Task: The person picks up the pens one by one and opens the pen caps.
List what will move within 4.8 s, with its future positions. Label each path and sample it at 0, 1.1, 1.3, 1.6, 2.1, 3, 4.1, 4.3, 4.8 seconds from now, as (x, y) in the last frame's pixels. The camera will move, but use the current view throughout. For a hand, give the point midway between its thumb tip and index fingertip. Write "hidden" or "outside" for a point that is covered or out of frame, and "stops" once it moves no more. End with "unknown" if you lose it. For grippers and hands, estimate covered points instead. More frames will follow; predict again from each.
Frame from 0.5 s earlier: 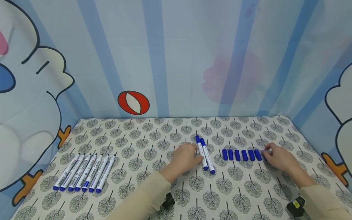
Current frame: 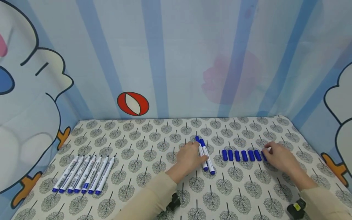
white marker pen: (202, 155) (197, 150) (196, 149) (194, 149) (191, 148) (191, 151) (186, 160) (186, 161) (187, 163)
blue marker cap: (197, 139) (198, 139) (197, 140) (197, 139) (198, 137) (202, 144) (200, 156) (200, 159) (201, 162)
left hand: (200, 148) (194, 153) (193, 155) (191, 154) (188, 150) (185, 150) (179, 156) (178, 158) (179, 160)
right hand: (257, 146) (245, 144) (245, 144) (244, 145) (239, 146) (224, 150) (206, 152) (203, 153) (197, 157)

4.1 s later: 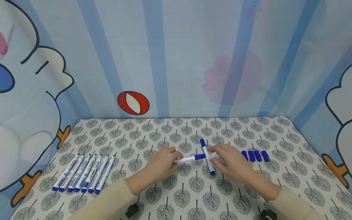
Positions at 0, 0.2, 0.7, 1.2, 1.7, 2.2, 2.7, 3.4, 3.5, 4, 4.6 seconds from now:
white marker pen: (186, 159) (186, 161) (187, 163) (187, 164) (186, 162) (186, 162) (173, 158) (166, 157) (165, 157) (159, 158) (153, 160)
blue marker cap: (200, 156) (200, 159) (202, 162) (203, 162) (202, 162) (201, 162) (215, 159) (220, 156) (220, 155) (223, 155) (226, 155)
left hand: (179, 156) (178, 158) (179, 159) (180, 160) (179, 159) (179, 159) (169, 156) (161, 156) (160, 156) (154, 157) (149, 159)
right hand: (206, 152) (203, 153) (197, 157) (195, 159) (194, 159) (194, 159) (207, 156) (214, 152) (215, 152) (217, 152) (220, 152)

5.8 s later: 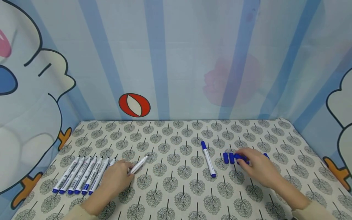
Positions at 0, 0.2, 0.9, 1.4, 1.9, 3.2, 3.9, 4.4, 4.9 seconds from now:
white marker pen: (138, 166) (135, 166) (132, 167) (129, 167) (128, 168) (120, 171) (117, 172) stops
blue marker cap: (239, 156) (240, 156) (246, 156) (252, 154) (257, 152) (268, 151) stops
left hand: (136, 167) (134, 169) (132, 169) (132, 166) (131, 166) (126, 168) (123, 169) stops
right hand: (231, 153) (233, 153) (238, 153) (244, 151) (249, 149) (259, 148) stops

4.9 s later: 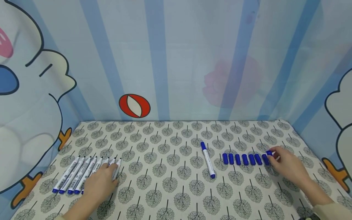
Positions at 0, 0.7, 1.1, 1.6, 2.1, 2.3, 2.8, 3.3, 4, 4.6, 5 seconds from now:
left hand: (122, 169) (133, 162) (145, 163) (158, 164) (168, 164) (170, 164) (172, 165) (180, 162) (192, 159) (199, 156) (203, 152)
right hand: (260, 151) (264, 150) (265, 151) (265, 153) (264, 154) (264, 153) (264, 153) (266, 151) (263, 143) (256, 143) (251, 143)

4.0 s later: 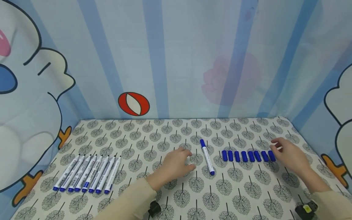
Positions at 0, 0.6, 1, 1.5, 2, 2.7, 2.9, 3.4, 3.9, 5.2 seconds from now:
white marker pen: (208, 159) (208, 159) (208, 159) (207, 157) (203, 152) (200, 154) (199, 155) (196, 157) (190, 158) (186, 162)
blue marker cap: (202, 143) (202, 143) (202, 143) (202, 143) (205, 142) (207, 144) (207, 146) (207, 150) (203, 152) (200, 159)
left hand: (192, 157) (198, 153) (203, 150) (204, 153) (198, 156) (194, 156) (193, 157) (189, 156) (184, 157) (178, 159)
right hand: (263, 141) (256, 140) (250, 141) (248, 142) (248, 143) (244, 145) (243, 145) (236, 146) (227, 148) (207, 152)

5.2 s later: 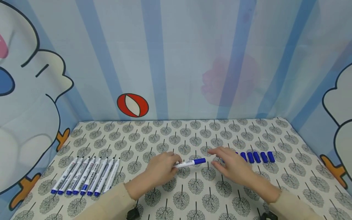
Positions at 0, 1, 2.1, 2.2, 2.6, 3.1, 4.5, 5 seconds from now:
white marker pen: (185, 164) (187, 163) (188, 164) (187, 164) (168, 155) (161, 158) (140, 163) (136, 166)
blue marker cap: (200, 161) (203, 162) (204, 163) (208, 162) (223, 156) (226, 155) (239, 153) (247, 151)
left hand: (178, 160) (180, 160) (179, 161) (175, 160) (162, 156) (155, 158) (138, 165) (135, 166)
right hand: (206, 154) (196, 158) (197, 160) unknown

